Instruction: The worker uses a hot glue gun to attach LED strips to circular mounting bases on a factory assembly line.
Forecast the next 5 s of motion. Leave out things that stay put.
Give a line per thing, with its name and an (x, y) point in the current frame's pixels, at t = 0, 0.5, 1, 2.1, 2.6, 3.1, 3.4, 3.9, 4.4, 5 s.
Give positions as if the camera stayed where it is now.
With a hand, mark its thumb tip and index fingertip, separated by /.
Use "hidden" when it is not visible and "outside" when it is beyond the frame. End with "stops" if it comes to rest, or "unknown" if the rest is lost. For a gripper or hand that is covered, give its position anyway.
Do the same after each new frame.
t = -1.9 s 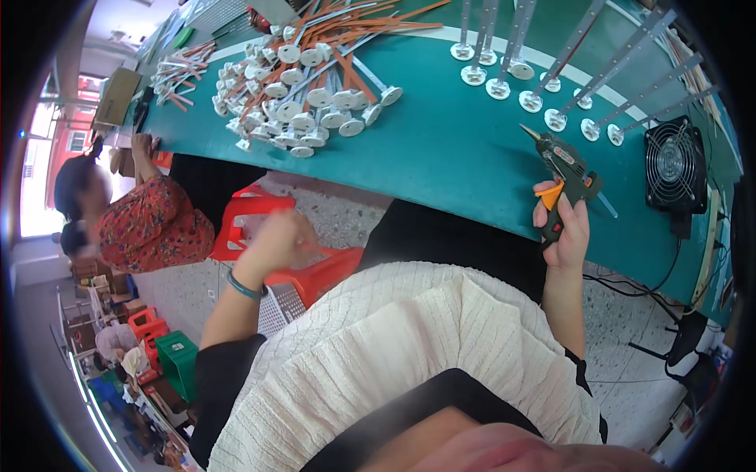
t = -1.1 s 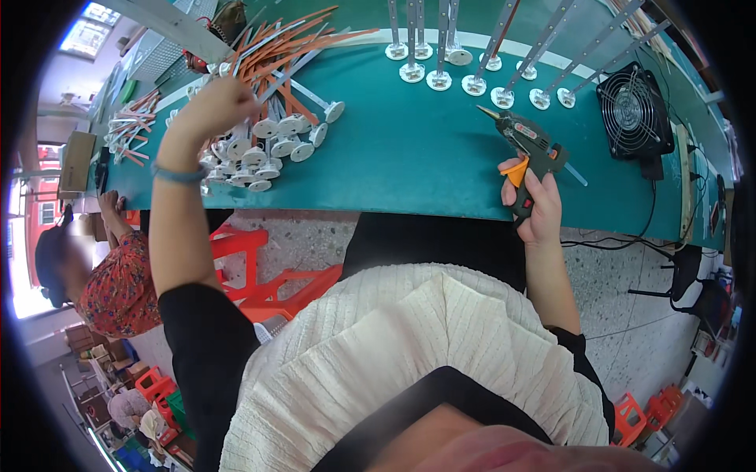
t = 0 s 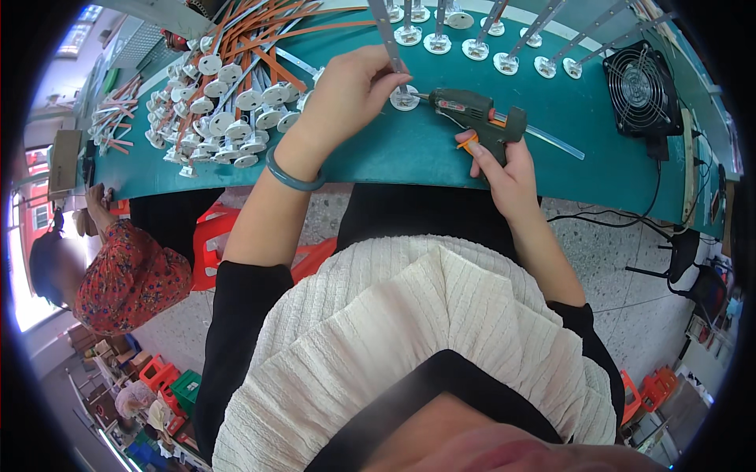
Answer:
dark green hot glue gun: (478, 116) (475, 111) (470, 115) (484, 110) (482, 108) (481, 112) (480, 115) (476, 118) (583, 131) (572, 127)
LED strip on round white base: (391, 47) (400, 48) (405, 48) (403, 42) (411, 42) (410, 44) (408, 43) (407, 41) (480, 37) (484, 31)
left hand: (402, 75)/(398, 68) (408, 74)/(404, 66) (409, 77)/(405, 69) (410, 71)/(416, 64) (414, 66)/(419, 59) (413, 67)/(419, 60) (412, 66)/(418, 59) (412, 64)/(415, 58) (481, 58)/(475, 52) (470, 61)/(468, 35)

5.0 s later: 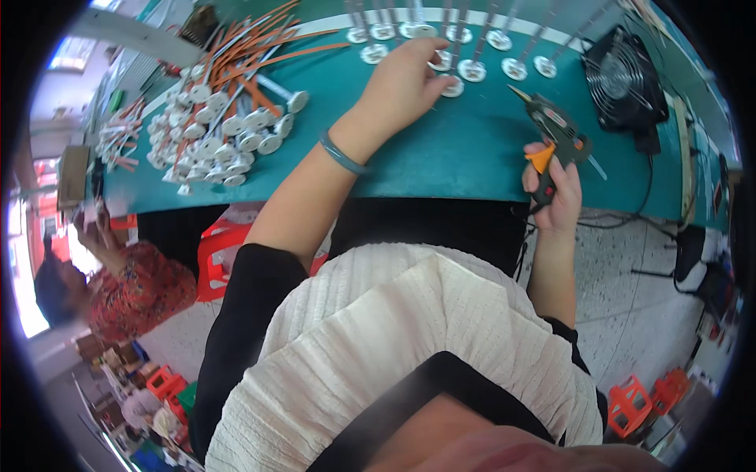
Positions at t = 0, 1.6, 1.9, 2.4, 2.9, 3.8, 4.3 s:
dark green hot glue gun: (555, 131) (488, 144) (468, 133) (452, 128) stops
LED strip on round white base: (457, 42) (478, 38) stops
LED strip on round white base: hidden (350, 40) (354, 48) (371, 60) (368, 65) (362, 66) (360, 69)
left hand: (446, 73)/(442, 48) (369, 87)/(366, 82) (371, 88)/(365, 85) (381, 88)/(376, 81) (381, 88)/(373, 84) (378, 86)/(372, 82) (377, 93)/(377, 88)
right hand: (554, 156)/(543, 133) (482, 165)/(483, 136) (463, 158)/(463, 131) (448, 154)/(452, 126) (436, 152)/(442, 134) (442, 147)/(446, 125) (444, 147)/(446, 125)

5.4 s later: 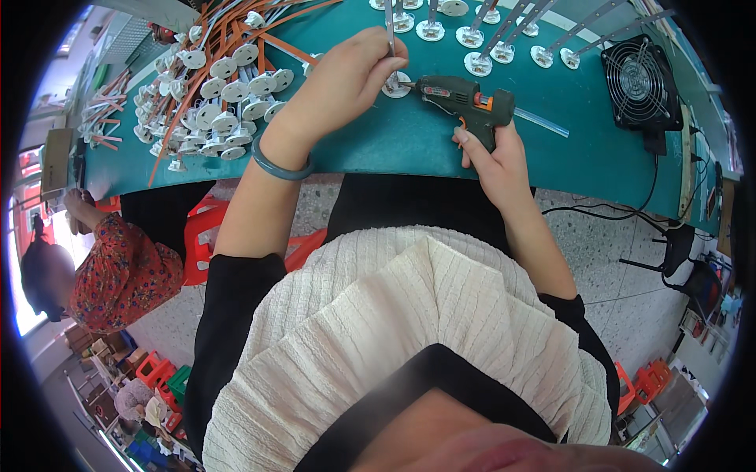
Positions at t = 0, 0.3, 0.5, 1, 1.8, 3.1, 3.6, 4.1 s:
dark green hot glue gun: (469, 105) (479, 110) (587, 152) (623, 173) (623, 175) (586, 153) (595, 147) hidden
LED strip on round white base: (391, 35) (384, 43) (454, 15) (607, 58) (623, 67) stops
left hand: (396, 60)/(396, 57) (400, 62)/(398, 59) (484, 75)/(483, 71) (601, 71)/(591, 61) (541, 145)/(540, 136) (358, 136)/(343, 157) (299, 470)/(345, 379) (383, 215)/(381, 165)
right hand: (460, 132)/(467, 107) (481, 141)/(476, 116) (580, 178)/(568, 148) (615, 188)/(612, 166) (615, 192)/(611, 170) (588, 176)/(579, 157) (590, 168)/(585, 152) (591, 167)/(587, 151)

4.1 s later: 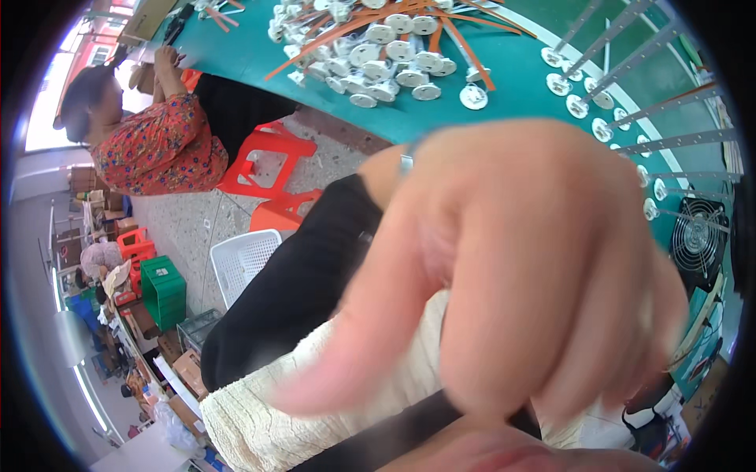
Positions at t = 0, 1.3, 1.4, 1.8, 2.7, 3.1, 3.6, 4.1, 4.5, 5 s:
dark green hot glue gun: hidden (638, 260) (638, 261) (638, 265) (609, 227) (566, 190) (563, 184) stops
LED strip on round white base: hidden hidden outside outside (564, 109) (542, 105) stops
left hand: (485, 237)/(508, 198) outside outside outside (595, 75)/(592, 56) (538, 127)/(533, 116) unknown
right hand: (628, 278)/(631, 263) (629, 277)/(631, 261) (629, 278)/(631, 263) (630, 281)/(632, 265) (598, 246)/(603, 224) (556, 211)/(564, 189) (551, 204)/(556, 188) (545, 204)/(556, 191) stops

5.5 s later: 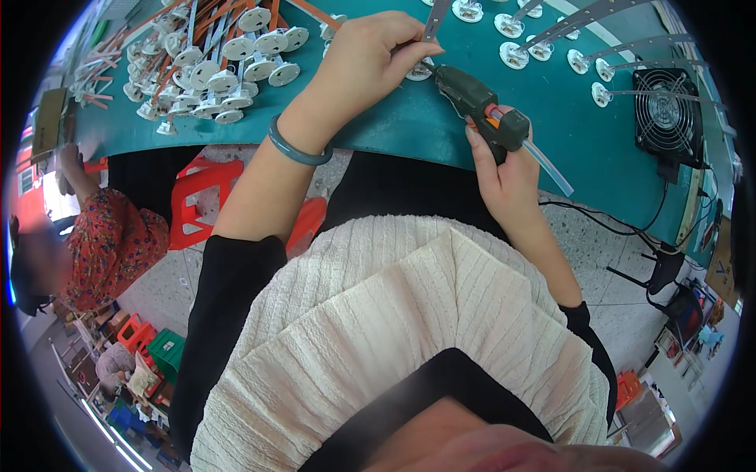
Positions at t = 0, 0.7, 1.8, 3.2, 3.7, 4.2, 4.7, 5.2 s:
dark green hot glue gun: (480, 106) (484, 98) (491, 100) (577, 132) stops
LED strip on round white base: (433, 24) (415, 25) (423, 29) outside (491, 7) stops
LED strip on round white base: hidden hidden hidden hidden hidden (218, 1) (133, 47) (103, 41)
left hand: (432, 47)/(416, 44) (415, 50)/(417, 44) (420, 51)/(423, 48) (483, 16)/(492, 2) outside outside outside (87, 39)/(108, 12)
right hand: (474, 133)/(478, 117) (477, 126)/(480, 107) (481, 126)/(489, 109) (583, 155)/(567, 129) stops

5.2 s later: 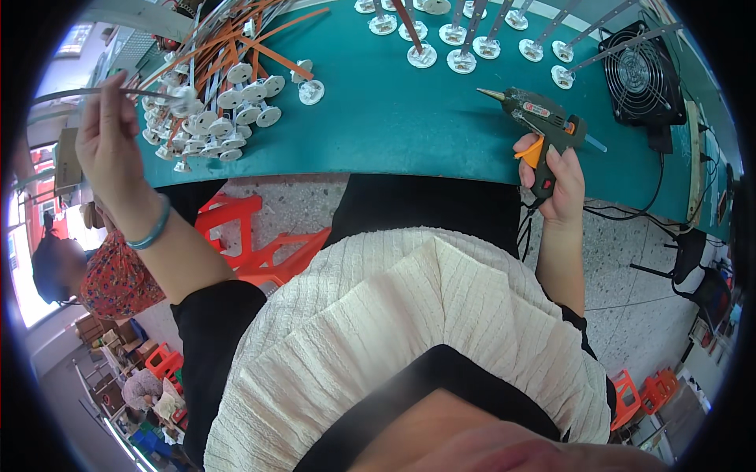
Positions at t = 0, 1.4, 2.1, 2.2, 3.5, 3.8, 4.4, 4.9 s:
dark green hot glue gun: (545, 122) (455, 101) (455, 104) (455, 104) (462, 103) (459, 105) (454, 111) (512, 111)
LED strip on round white base: (124, 92) hidden (391, 39) (391, 39) (387, 50) (385, 50) (387, 51) (361, 33)
right hand: (552, 144)/(533, 119) (450, 124)/(454, 110) (447, 129)/(454, 118) (447, 129)/(454, 118) (457, 126)/(460, 111) unknown

